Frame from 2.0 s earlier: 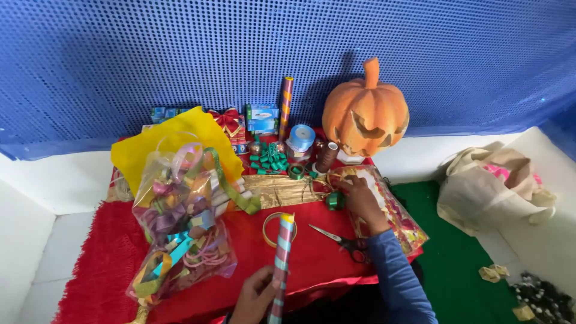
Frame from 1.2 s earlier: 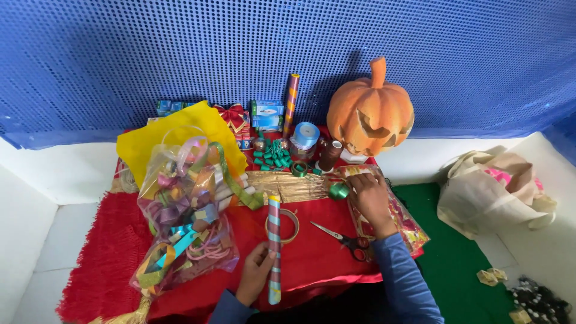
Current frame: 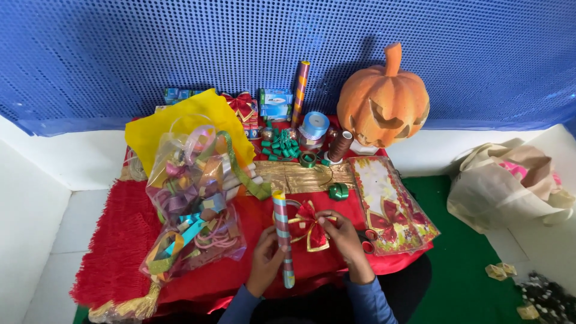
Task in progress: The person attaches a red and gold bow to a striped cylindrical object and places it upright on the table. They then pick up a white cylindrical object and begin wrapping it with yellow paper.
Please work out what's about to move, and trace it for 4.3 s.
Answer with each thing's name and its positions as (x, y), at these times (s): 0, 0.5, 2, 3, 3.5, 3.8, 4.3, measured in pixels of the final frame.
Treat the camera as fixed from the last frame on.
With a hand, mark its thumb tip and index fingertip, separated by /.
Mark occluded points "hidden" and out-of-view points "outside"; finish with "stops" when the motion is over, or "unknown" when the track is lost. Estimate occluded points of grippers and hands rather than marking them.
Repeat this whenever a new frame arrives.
blue and maroon striped tube: (284, 238) (286, 243) (284, 245) (270, 241) (268, 239) (262, 238) (261, 237)
red and gold bow: (311, 224) (310, 232) (318, 233) (315, 251) (302, 250) (296, 245) (296, 244)
left hand: (285, 244)/(287, 237) (289, 248)/(292, 248) (287, 249)/(292, 244) (277, 245)/(281, 243) (290, 247)/(278, 243) (286, 244)/(274, 241) (285, 242)/(272, 241)
right hand: (319, 219)/(315, 217) (317, 229)/(313, 218) (338, 234)/(338, 245) (330, 239)/(329, 243) (315, 225)/(308, 217) (306, 241)/(304, 240) (302, 248)/(302, 240)

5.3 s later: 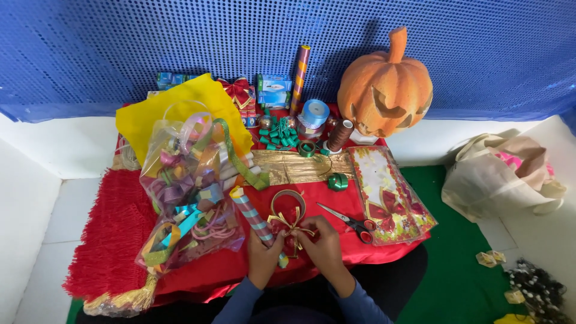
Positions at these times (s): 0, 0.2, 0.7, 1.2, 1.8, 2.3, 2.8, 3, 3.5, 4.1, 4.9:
left hand: (283, 232)/(272, 232) (282, 232)/(271, 231) (284, 232)/(274, 229) (293, 238)/(276, 224) (285, 231)/(269, 222) stops
right hand: (294, 232)/(303, 227) (298, 234)/(295, 226) (301, 230)/(303, 223) (299, 233)/(301, 233) (301, 234)/(304, 234) (383, 209)/(376, 207) (387, 213)/(390, 218) (377, 213)/(377, 216) (420, 219)/(419, 220) (396, 215)/(396, 220) (365, 191)/(368, 184)

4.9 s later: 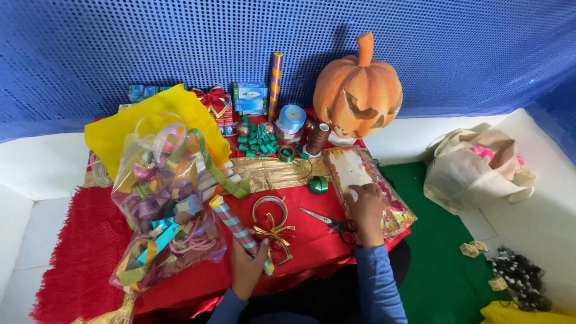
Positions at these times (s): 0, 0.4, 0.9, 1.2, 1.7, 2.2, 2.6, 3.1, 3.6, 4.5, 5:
blue and maroon striped tube: (243, 235) (244, 235) (244, 235) (246, 234) (246, 235) (246, 235) (246, 235) (246, 235) (247, 236) (248, 235) (256, 235)
small piece of tape: (353, 193) (349, 191) (349, 192) hidden hidden hidden hidden hidden hidden (300, 249) (292, 254)
left hand: (266, 241)/(253, 233) (267, 242)/(254, 232) (268, 242)/(256, 233) (268, 242)/(255, 232) (268, 242)/(257, 232) (268, 242)/(256, 233) (269, 242)/(257, 233) (269, 242)/(257, 233) (269, 242)/(258, 232) (270, 242)/(260, 230) (278, 244)/(266, 232)
right hand: (347, 193)/(349, 186) (345, 192)/(348, 184) (345, 190)/(347, 190) (349, 192)/(346, 187) (348, 194)/(351, 188) (350, 193)/(348, 188) (350, 187)/(347, 185) (346, 190)/(351, 186) (353, 186)/(354, 188) (309, 244)/(305, 246) (300, 249)/(299, 250)

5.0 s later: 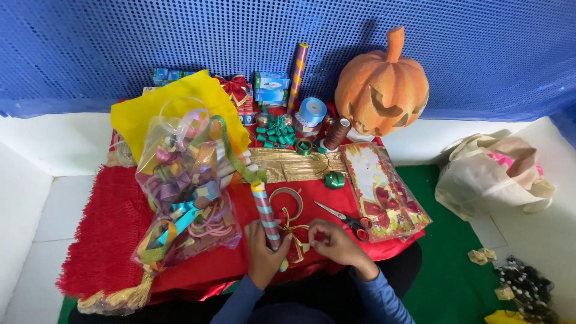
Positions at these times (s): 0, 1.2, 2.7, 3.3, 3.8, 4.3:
blue and maroon striped tube: (270, 226) (277, 231) stops
red and gold bow: (292, 236) (290, 243) (287, 251) (287, 254) stops
small piece of tape: (305, 247) (298, 233) (291, 237) (297, 244) stops
left hand: (291, 236)/(280, 223) (288, 238)/(287, 236) (289, 236)/(280, 248) stops
right hand: (313, 243)/(312, 243) (305, 230)/(304, 232) (296, 235)/(296, 238) (300, 241)/(302, 242) (296, 241)/(296, 228) (297, 241)/(293, 231)

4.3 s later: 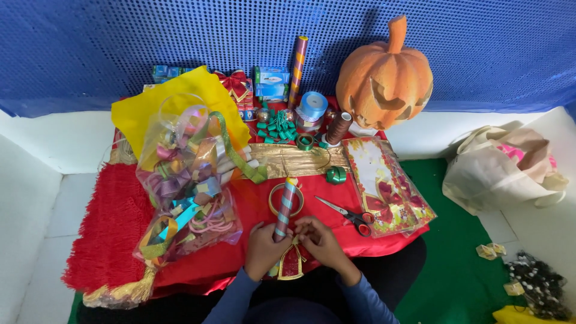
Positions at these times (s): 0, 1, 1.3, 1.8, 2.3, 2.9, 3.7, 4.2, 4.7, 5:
right hand: (300, 236)/(295, 225) (297, 237)/(293, 232) (298, 236)/(296, 234) (299, 235)/(300, 235) (304, 232)/(304, 232) (303, 232)/(303, 232) (294, 238)/(294, 237) (293, 237)/(294, 238) (292, 235)/(296, 232) (315, 234)/(311, 234)

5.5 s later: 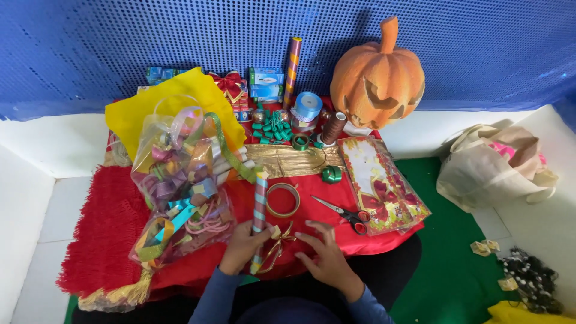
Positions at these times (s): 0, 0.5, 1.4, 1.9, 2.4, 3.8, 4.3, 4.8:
blue and maroon striped tube: (259, 221) (269, 225) (267, 227) (274, 229) (267, 228) (267, 229) (274, 235) (271, 236)
red and gold bow: (278, 245) (274, 250) (283, 252) (280, 257) (283, 251) (284, 251) (285, 253) (289, 253)
small piece of tape: (275, 232) (278, 234) (282, 238) (281, 239) (281, 240) (289, 235) (291, 231) (292, 236)
left hand: (274, 228)/(270, 233) (281, 235)/(279, 237) (282, 236)/(277, 241) (284, 240)/(279, 243) (283, 237)/(274, 241) (279, 235)/(283, 232) (287, 250)/(271, 248) (282, 253)/(281, 247)
right hand: (297, 254)/(297, 235) (289, 248)/(290, 225) (291, 252)/(294, 225) (285, 259)/(282, 241) (290, 253)/(294, 235) (292, 233)/(294, 237) stops

